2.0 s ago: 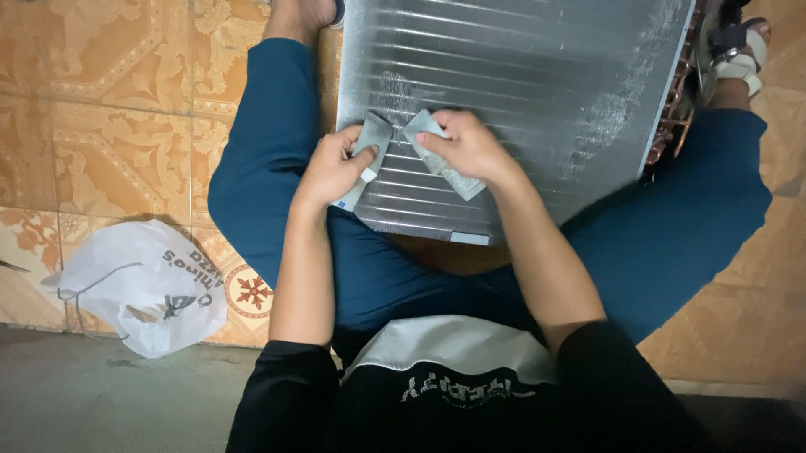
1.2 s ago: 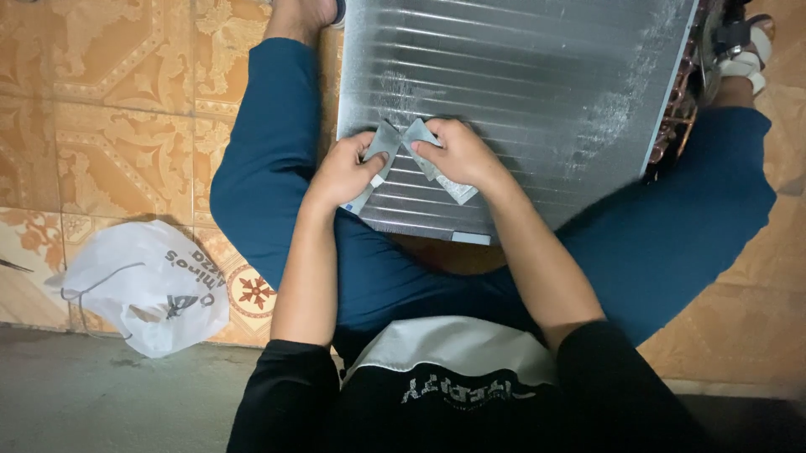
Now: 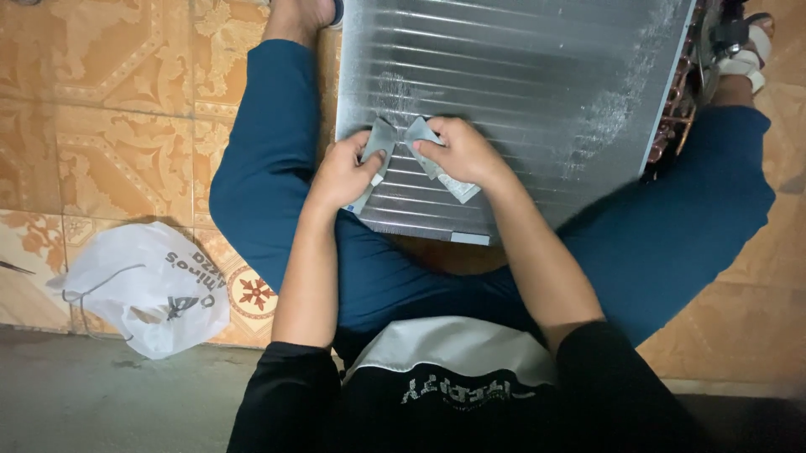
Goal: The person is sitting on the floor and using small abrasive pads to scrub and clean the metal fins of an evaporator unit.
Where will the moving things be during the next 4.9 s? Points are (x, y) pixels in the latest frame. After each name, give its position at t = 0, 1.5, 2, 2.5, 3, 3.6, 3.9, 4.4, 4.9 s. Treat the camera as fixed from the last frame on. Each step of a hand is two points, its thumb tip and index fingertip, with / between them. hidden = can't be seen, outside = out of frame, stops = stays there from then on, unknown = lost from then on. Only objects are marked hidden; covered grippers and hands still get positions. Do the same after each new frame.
grey flat pad with printed label: (441, 161) (438, 153) (431, 162) (427, 163) (426, 162) (425, 164) (425, 163) (437, 152) (431, 161)
left hand: (380, 156)/(384, 146) (373, 148)/(379, 137) (379, 156)/(382, 148) (380, 155)/(383, 145) (382, 156)/(384, 147) (382, 157)/(382, 148) (384, 156)/(383, 148) (367, 146)/(372, 137) (385, 155)/(387, 146)
right hand: (416, 151)/(424, 153) (415, 139)/(419, 142) (409, 150)/(419, 153) (406, 149)/(414, 152) (405, 148)/(416, 152) (408, 149)/(416, 151) (406, 145)/(414, 151) (419, 134)/(426, 132) (411, 146)/(419, 148)

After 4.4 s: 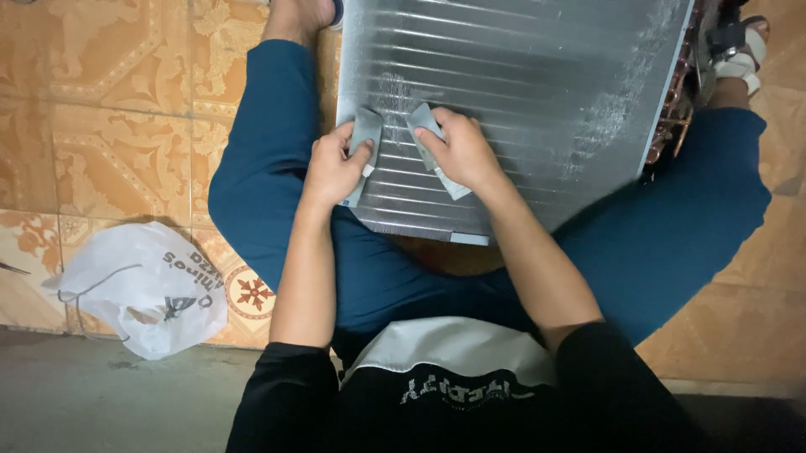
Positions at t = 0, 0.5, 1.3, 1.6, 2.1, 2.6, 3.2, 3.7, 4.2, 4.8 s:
grey flat pad with white tab and blue mark: (361, 154) (376, 160) (377, 161) (380, 161) (373, 153) (377, 156) (378, 155) (373, 156) (376, 157) (379, 153)
grey flat pad with printed label: (437, 152) (431, 161) (428, 164) (424, 165) (431, 157) stops
left hand: (367, 146)/(372, 137) (385, 155)/(387, 146) (383, 156)/(386, 146) (385, 155)/(391, 143) (378, 146)/(381, 136) (382, 148)/(386, 141) (385, 148)/(389, 136) (381, 148)/(385, 137) stops
right hand: (419, 134)/(426, 132) (411, 146)/(419, 149) (411, 147)/(421, 155) (406, 148)/(415, 150) (412, 141)/(417, 139) (410, 140)/(420, 146) (409, 140)/(414, 139) (413, 139)/(418, 139) (411, 144)/(417, 145) (410, 139)/(416, 138)

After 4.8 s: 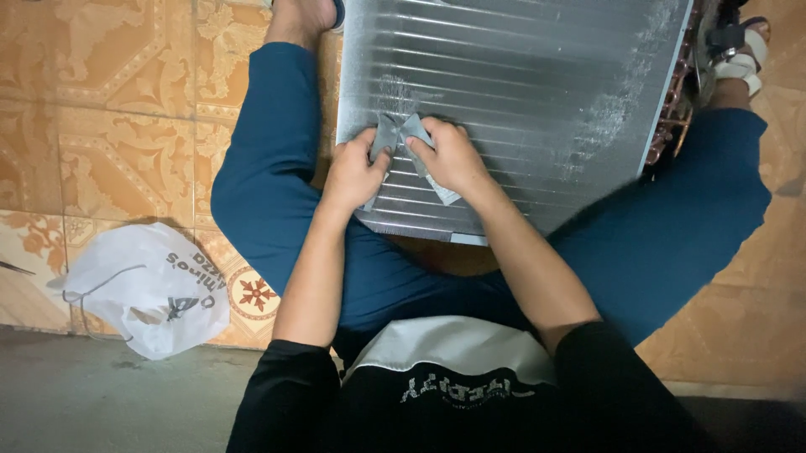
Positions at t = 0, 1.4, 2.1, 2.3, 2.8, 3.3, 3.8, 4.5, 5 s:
grey flat pad with white tab and blue mark: (380, 155) (373, 137) (378, 140) (377, 150) (381, 165) (429, 173) (523, 157) (417, 153) (369, 133)
grey flat pad with printed label: (427, 159) (445, 130) (445, 132) (452, 148) (519, 176) (562, 135) (604, 136) (587, 151) (433, 136)
left hand: (386, 153)/(386, 145) (378, 138)/(378, 125) (383, 143)/(381, 122) (383, 150)/(390, 132) (388, 157)/(397, 141) (441, 167)/(450, 161) (531, 162)/(529, 133) (413, 178)/(417, 125) (371, 141)/(364, 118)
right hand: (411, 141)/(417, 140) (434, 114)/(454, 116) (430, 122)/(448, 112) (432, 137)/(439, 124) (514, 191)/(525, 169) (578, 159)/(571, 120) (610, 148)/(621, 141) (604, 195)/(608, 157) (439, 171)/(448, 135)

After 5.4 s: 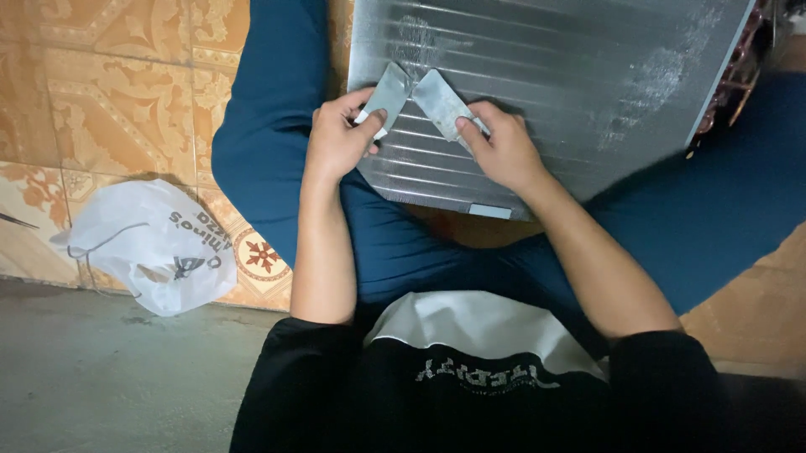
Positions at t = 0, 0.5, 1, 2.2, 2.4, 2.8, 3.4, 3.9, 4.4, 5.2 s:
grey flat pad with white tab and blue mark: (379, 108) (381, 106) (384, 108) (383, 109) (385, 109) (383, 104) (383, 105) (386, 108) (374, 96) (370, 91)
grey flat pad with printed label: (448, 112) (446, 116) (447, 119) (443, 118) (441, 115) (444, 115) (442, 115) (445, 116) (456, 102) (464, 100)
left hand: (378, 115)/(380, 92) (378, 113)/(378, 90) (382, 116)/(381, 93) (383, 121)/(382, 95) (385, 120)/(383, 94) (383, 116)/(379, 91) (384, 116)/(380, 91) (386, 118)/(381, 94) (376, 108)/(371, 81) (375, 86)/(372, 44)
right hand: (461, 120)/(462, 116) (459, 125)/(464, 123) (452, 128)/(453, 121) (447, 122)/(446, 118) (445, 120)/(442, 114) (447, 118)/(446, 112) (446, 118)/(444, 112) (442, 113)/(442, 111) (453, 99)/(452, 95) (463, 93)/(459, 74)

